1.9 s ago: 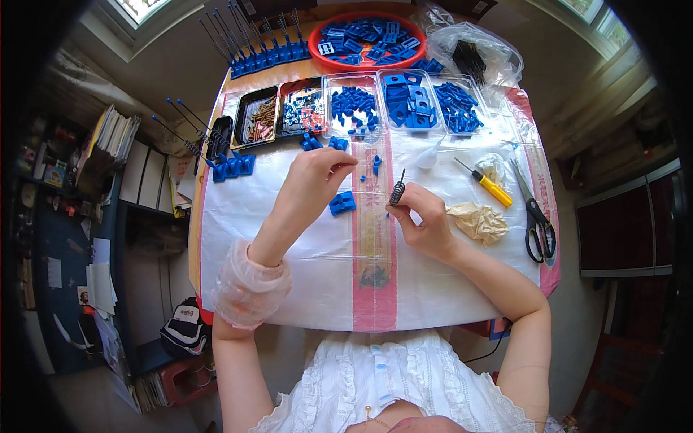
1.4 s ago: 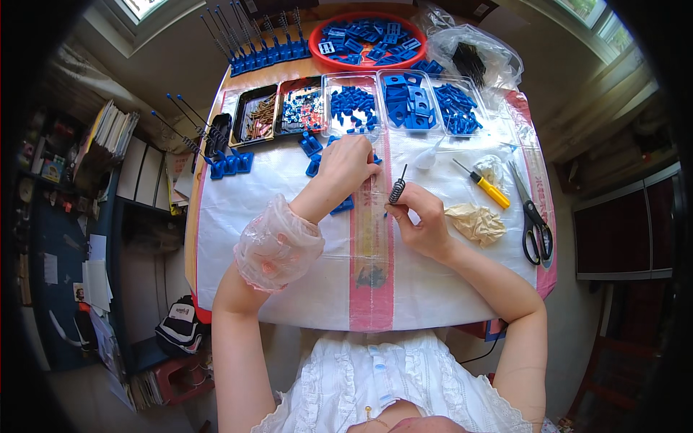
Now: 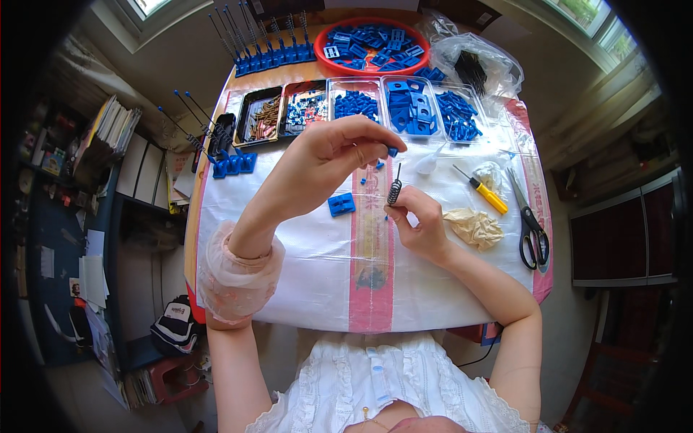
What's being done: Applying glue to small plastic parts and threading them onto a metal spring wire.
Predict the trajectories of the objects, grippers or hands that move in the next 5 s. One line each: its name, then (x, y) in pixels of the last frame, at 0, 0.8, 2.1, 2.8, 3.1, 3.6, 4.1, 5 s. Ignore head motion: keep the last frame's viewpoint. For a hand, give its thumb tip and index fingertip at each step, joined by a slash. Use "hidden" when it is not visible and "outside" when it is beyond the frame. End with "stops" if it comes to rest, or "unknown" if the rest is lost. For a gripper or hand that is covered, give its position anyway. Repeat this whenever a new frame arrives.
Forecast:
small blue plastic cone connector: (392, 152) (396, 135) (397, 145) (399, 156) (400, 163) (398, 166) (398, 167) (410, 178)
left hand: (384, 151)/(399, 148) (386, 131)/(402, 130) (395, 153)/(394, 139) (395, 167)/(400, 148) (394, 175)/(396, 154) (403, 182)/(392, 165) (400, 182)/(393, 164) (388, 237)/(363, 252)

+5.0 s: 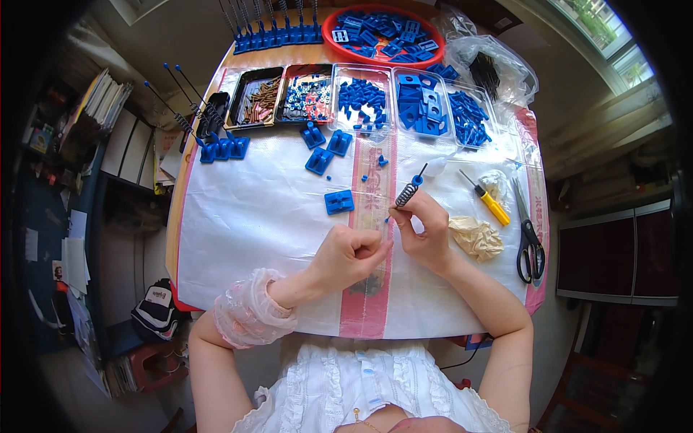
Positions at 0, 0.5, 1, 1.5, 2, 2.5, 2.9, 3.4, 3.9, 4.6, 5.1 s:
left hand: (388, 242)/(361, 256) (382, 252)/(360, 257) (386, 231)/(358, 246) (387, 231)/(366, 248) (389, 234)/(373, 248) stops

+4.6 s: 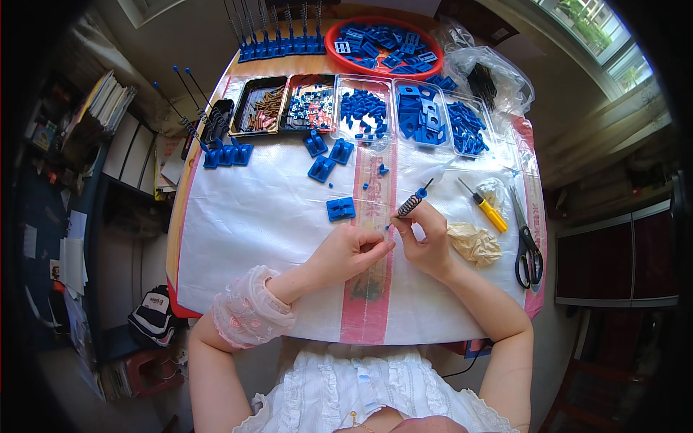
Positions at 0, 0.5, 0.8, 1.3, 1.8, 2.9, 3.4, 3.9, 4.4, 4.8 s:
thin metal rod with black coil spring: (409, 205) (411, 204) (410, 204) (410, 203) (425, 206) (455, 211) (448, 208) (451, 208) (454, 203) (454, 201)
small blue plastic cone connector: (421, 193) (422, 192) (422, 191) (423, 192) (446, 194) (493, 201) (483, 194) (489, 195) (490, 187) (490, 184)
left hand: (391, 245)/(375, 255) (390, 246)/(373, 257) (389, 246)/(373, 257) (389, 246)/(373, 257) (390, 246)/(374, 257) (388, 239)/(388, 232) stops

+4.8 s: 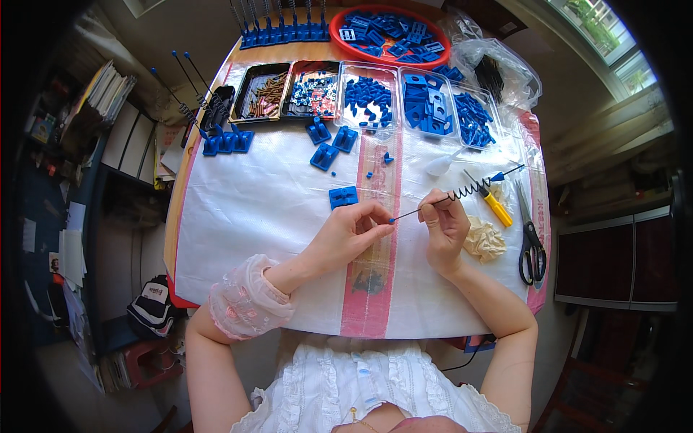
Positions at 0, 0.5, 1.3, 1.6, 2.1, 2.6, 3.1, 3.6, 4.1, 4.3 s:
thin metal rod with black coil spring: (460, 193) (455, 195) (453, 196) (449, 198) (446, 202) (442, 202) (445, 197) (447, 197) (450, 199) (447, 203)
small blue plastic cone connector: (497, 178) (490, 178) (487, 182) (481, 183) (475, 188) (471, 188) (474, 182) (476, 184) (479, 187) (477, 191)
right hand: (421, 206)/(424, 206) (414, 211)/(418, 210) (411, 212)/(417, 209) (408, 215)/(414, 212) stops

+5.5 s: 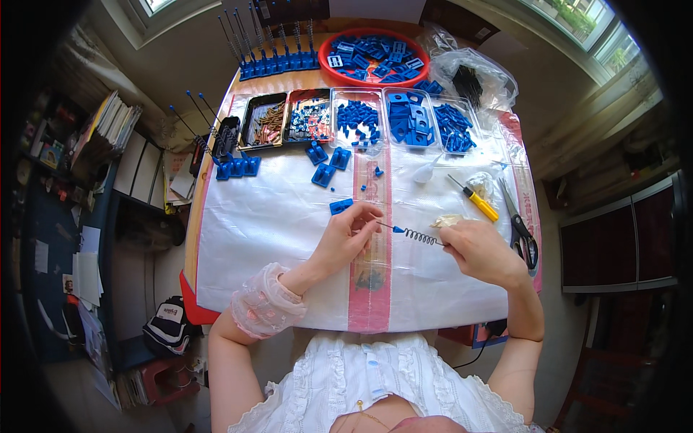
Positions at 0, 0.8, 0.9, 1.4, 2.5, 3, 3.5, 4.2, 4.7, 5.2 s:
thin metal rod with black coil spring: (422, 237) (404, 243) stops
small blue plastic cone connector: (397, 229) (380, 240) stops
small white glue bottle: (422, 173) (422, 173) (422, 173) (422, 173) (440, 195) (431, 206) (428, 211) stops
left hand: (378, 223)/(381, 220) (371, 240)/(370, 237) (370, 240)/(370, 237) (362, 233)/(362, 224) (338, 223)/(336, 203) (338, 223)/(337, 203) unknown
right hand: (451, 245)/(453, 243) (432, 248)/(437, 243) (438, 239)/(446, 234) (433, 186)/(440, 167) (450, 188)/(442, 189) (434, 200)/(435, 204) (429, 202)/(433, 209) stops

